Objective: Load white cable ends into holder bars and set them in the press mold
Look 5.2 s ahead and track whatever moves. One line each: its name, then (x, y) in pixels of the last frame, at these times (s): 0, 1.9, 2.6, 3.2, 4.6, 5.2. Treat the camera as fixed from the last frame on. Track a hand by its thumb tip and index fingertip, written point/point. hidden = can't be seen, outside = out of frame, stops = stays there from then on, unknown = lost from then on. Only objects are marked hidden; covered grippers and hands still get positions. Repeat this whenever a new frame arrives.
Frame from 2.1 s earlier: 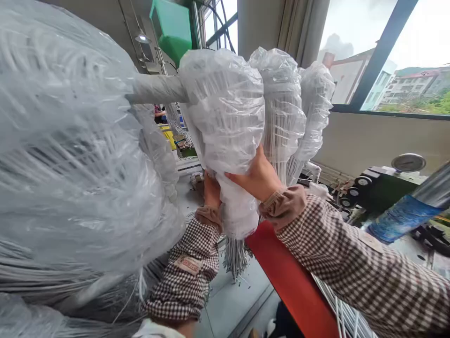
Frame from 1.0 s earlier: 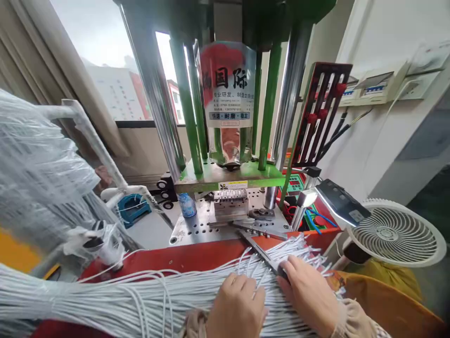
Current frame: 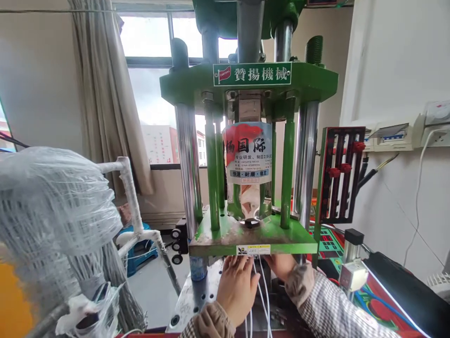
metal holder bar: (294, 326) (294, 326) (273, 309) hidden (286, 337) outside
small bunch of white cables: (260, 291) (252, 317) stops
left hand: (255, 278)/(256, 268) outside outside outside outside outside

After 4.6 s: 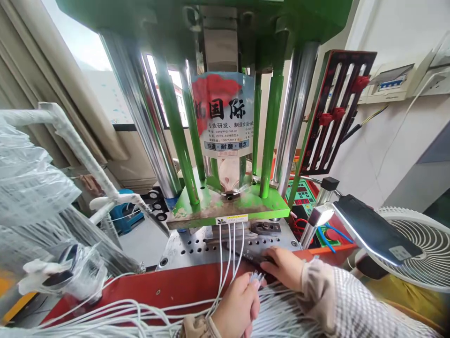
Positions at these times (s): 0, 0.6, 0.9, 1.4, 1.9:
metal holder bar: (259, 262) (263, 264) (263, 264) (266, 264) (270, 272)
small bunch of white cables: (253, 284) (251, 293) (251, 294) (249, 297) (257, 299)
left hand: (262, 274)/(262, 290) (261, 286)/(258, 301) (263, 287)/(257, 304) (261, 274)/(251, 301) (256, 268)/(256, 287)
right hand: (261, 263)/(261, 268) (270, 266)/(261, 253) (267, 268)/(259, 256) (263, 284)/(256, 255) (265, 280)/(256, 257)

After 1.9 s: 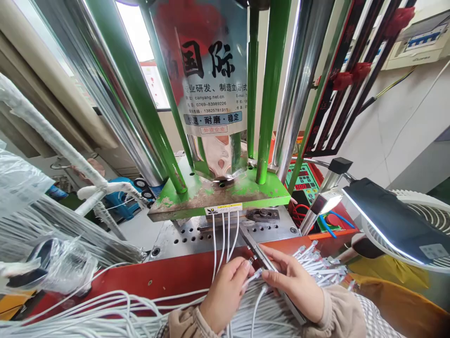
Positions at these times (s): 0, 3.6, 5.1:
metal holder bar: (266, 263) (248, 256) hidden
small bunch of white cables: (225, 240) (140, 266) hidden
small bunch of white cables: (253, 284) (232, 275) (233, 225)
left hand: (252, 257)/(252, 275) (67, 278)/(90, 259) (220, 209)/(227, 195)
right hand: (261, 271)/(252, 245) (267, 220)/(268, 219) (234, 202)/(233, 194)

